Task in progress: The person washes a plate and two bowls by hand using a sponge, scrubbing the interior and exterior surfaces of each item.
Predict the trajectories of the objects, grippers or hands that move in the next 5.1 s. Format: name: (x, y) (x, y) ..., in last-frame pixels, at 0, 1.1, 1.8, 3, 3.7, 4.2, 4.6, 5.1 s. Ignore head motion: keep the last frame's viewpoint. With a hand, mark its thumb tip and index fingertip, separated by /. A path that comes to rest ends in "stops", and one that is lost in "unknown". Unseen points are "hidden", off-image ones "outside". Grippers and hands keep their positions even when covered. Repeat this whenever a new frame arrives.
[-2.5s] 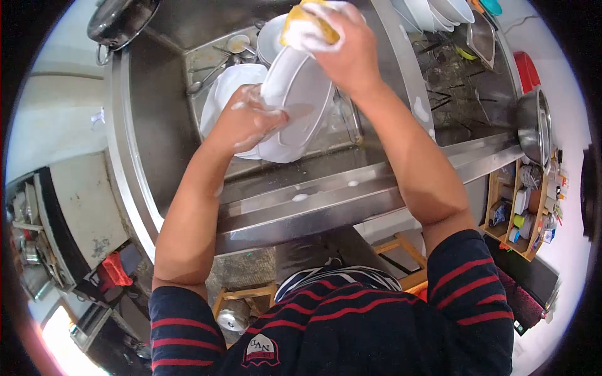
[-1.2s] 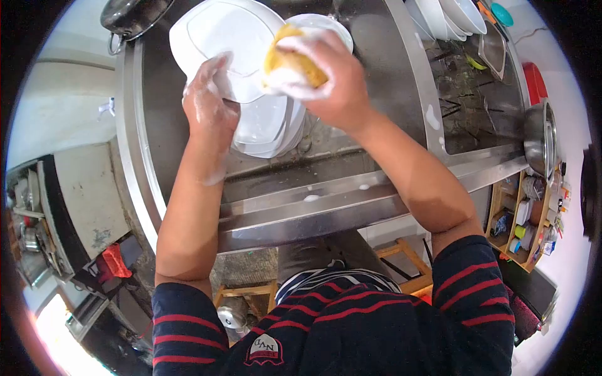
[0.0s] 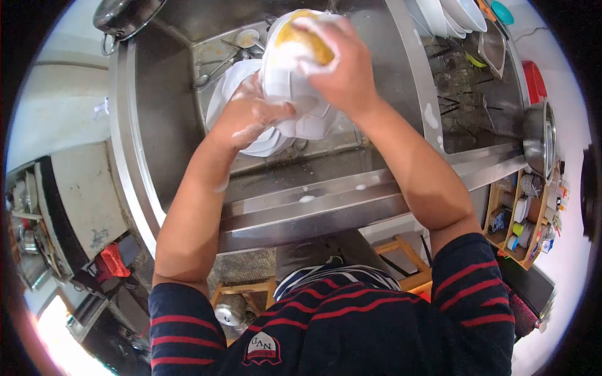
yellow sponge: (303, 42) (294, 50) (323, 31) (312, 35) (322, 50) (328, 45) (320, 48) (319, 46)
white squarish plate: (299, 85) (299, 81) (293, 73) (304, 88) (276, 74) (238, 95) (256, 95) (252, 98)
left hand: (296, 107)/(294, 79) (269, 100)/(270, 71) (265, 68)/(267, 62) (279, 85)/(281, 78) (247, 69)/(251, 66) (235, 96)/(226, 91) (266, 112)/(249, 106) (274, 111)/(251, 115)
right hand: (303, 57)/(301, 23) (306, 54)/(303, 17) (323, 42)/(326, 11) (314, 42)/(316, 9) (327, 48)/(331, 24) (326, 39)/(332, 22) (325, 41)/(327, 28) (321, 39)/(325, 27)

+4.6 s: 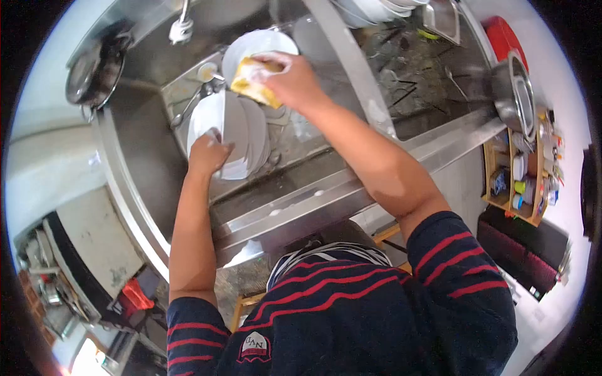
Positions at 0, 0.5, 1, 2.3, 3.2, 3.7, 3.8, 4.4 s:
yellow sponge: (256, 81) (253, 80) (252, 76) (406, 58) (395, 59) (371, 52) (351, 50) (198, 155)
white squarish plate: (222, 127) (221, 130) (225, 132) (199, 132) stops
white bowl with red and green pattern: outside outside outside outside outside (323, 92) (299, 103) (219, 163)
left hand: (232, 142)/(218, 139) (239, 139)/(222, 146) (210, 121)/(210, 129) (423, 7)/outside outside (266, 52)/(270, 43) (241, 88)/(251, 67) (184, 168)/(192, 153)
right hand: (257, 74)/(258, 59) (252, 74)/(256, 58) (251, 62)/(247, 56) (410, 46)/(399, 41) (409, 46)/(393, 43) (367, 67)/(346, 57) (339, 76)/(328, 56) (208, 172)/(195, 137)

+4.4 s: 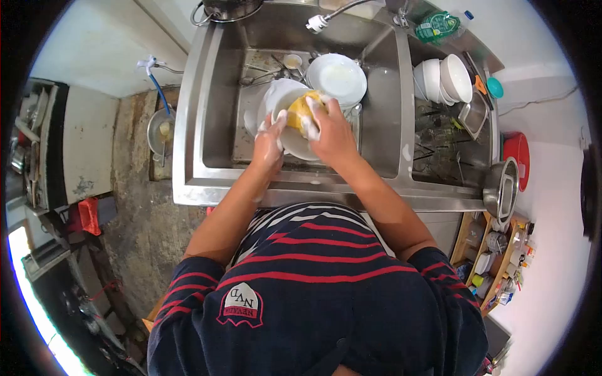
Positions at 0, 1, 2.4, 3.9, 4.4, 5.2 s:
yellow sponge: (304, 109) (304, 104) (280, 118) (305, 108) (287, 123) (358, 117)
white bowl with red and green pattern: (299, 126) (307, 120) (298, 108) (302, 121) (304, 117) (325, 117)
left hand: (283, 110)/(283, 107) (285, 105)/(286, 103) (257, 97)/(276, 98) (279, 101)/(289, 103) (278, 102)/(285, 103) (286, 103)/(300, 111)
right hand: (302, 124)/(310, 97) (303, 120)/(313, 103) (289, 126)/(292, 112) (316, 125)/(313, 109) (288, 119)/(290, 114) (337, 124)/(329, 109)

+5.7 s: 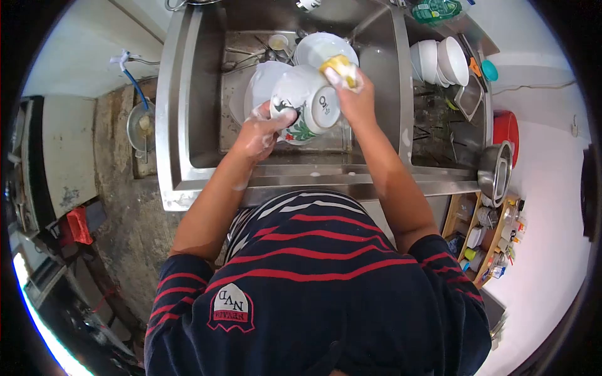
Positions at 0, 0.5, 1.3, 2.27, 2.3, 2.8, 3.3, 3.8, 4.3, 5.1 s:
yellow sponge: (339, 70) (310, 75) (325, 77) (307, 87) (301, 93) (334, 114) (347, 75) (354, 89) (299, 87) (344, 91)
white bowl with red and green pattern: (306, 103) (308, 111) (293, 99) (302, 120) (304, 122) (306, 102) (299, 93) (301, 93) (317, 129) (295, 86)
left hand: (291, 111)/(294, 101) (304, 119)/(303, 116) (284, 98)/(285, 89) (296, 117)/(297, 110) (296, 118)/(297, 111) (296, 119)/(295, 110) (277, 90)/(284, 82) (264, 83)/(280, 76) (299, 114)/(299, 99) (265, 73)/(270, 66)
right hand: (330, 74)/(335, 64) (301, 90)/(314, 75) (318, 83)/(329, 67) (305, 93)/(300, 73) (300, 99)/(293, 79) (334, 86)/(317, 83) (339, 79)/(340, 65) (340, 93)/(349, 75) (309, 91)/(305, 71) (342, 94)/(361, 74)

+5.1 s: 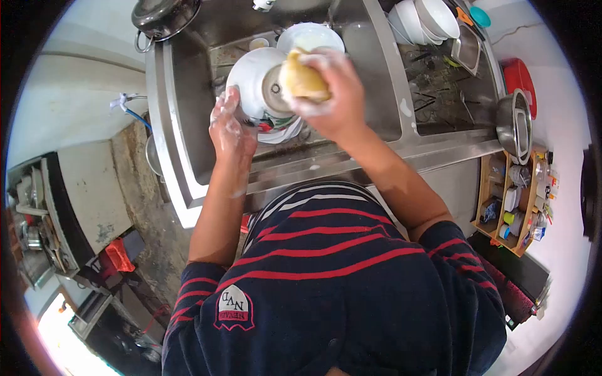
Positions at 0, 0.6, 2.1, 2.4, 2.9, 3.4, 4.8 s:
yellow sponge: (304, 80) (299, 94) (280, 106) (285, 89) (283, 122) (302, 65) (298, 116)
white bowl with red and green pattern: (264, 88) (252, 90) (261, 92) (263, 98) (276, 86) (285, 104) (264, 94)
left hand: (229, 86)/(237, 77) (223, 89)/(224, 83) (237, 88)/(236, 83) (233, 90)/(233, 84) (238, 83)/(250, 78) (256, 92)/(247, 90) (233, 87)/(263, 79)
right hand: (303, 84)/(316, 57) (292, 108)/(290, 82) (281, 121)/(280, 91) (285, 112)/(280, 82) (283, 144)/(275, 122) (304, 77)/(301, 49) (290, 131)/(284, 88)

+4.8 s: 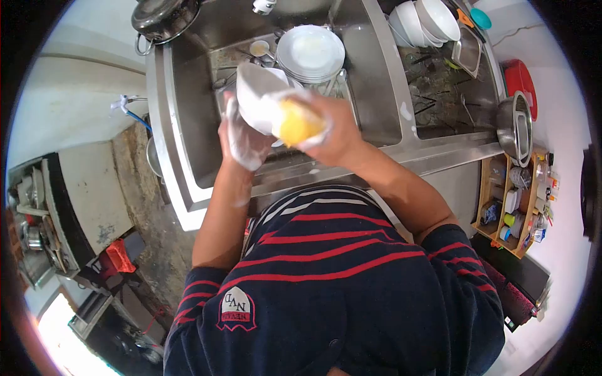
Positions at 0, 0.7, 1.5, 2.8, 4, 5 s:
yellow sponge: (297, 122) (280, 102) (260, 119) (394, 100) (438, 90) (443, 86)
white bowl with red and green pattern: (263, 99) (269, 106) (267, 104) (322, 119) (332, 123) (332, 123)
plain white bowl: (439, 19) (439, 19) (439, 19) (439, 19) (439, 19) (465, 17)
left hand: (233, 91)/(262, 83) (242, 111)/(250, 105) (222, 101)/(242, 99) (308, 106)/(306, 94) (431, 15)/(412, 14) (419, 3)/(411, 1)
right hand: (289, 136)/(283, 94) (280, 117)/(289, 77) (275, 124)/(263, 108) (392, 104)/(399, 83) (438, 93)/(438, 79) (448, 84)/(442, 75)

